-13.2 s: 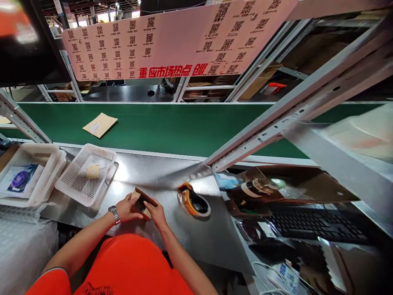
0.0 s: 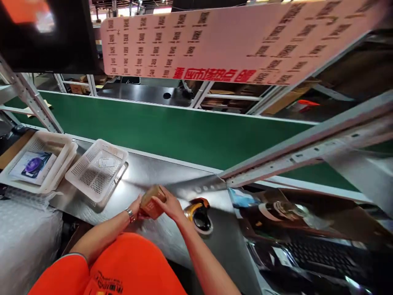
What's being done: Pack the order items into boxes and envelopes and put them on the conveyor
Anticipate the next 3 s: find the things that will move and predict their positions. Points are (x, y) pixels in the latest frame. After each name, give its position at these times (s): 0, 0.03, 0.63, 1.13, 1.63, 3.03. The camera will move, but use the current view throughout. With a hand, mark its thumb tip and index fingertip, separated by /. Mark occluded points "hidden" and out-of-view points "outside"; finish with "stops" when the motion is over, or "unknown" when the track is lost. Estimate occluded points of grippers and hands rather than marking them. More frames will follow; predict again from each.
small brown cardboard box: (153, 202) (153, 202) (148, 206) (159, 189) stops
white shipping label: (107, 163) (107, 163) (108, 163) (108, 172) (151, 191) (166, 206)
left hand: (145, 194)/(150, 211) (145, 193)/(150, 211) (106, 167)/(107, 165) (109, 172)/(109, 173) (144, 187)/(144, 184) (163, 209)/(160, 205)
right hand: (153, 196)/(157, 187) (153, 194)/(157, 185) (147, 211)/(149, 193) (152, 198)/(151, 187) (152, 193)/(149, 196) (169, 213)/(164, 213)

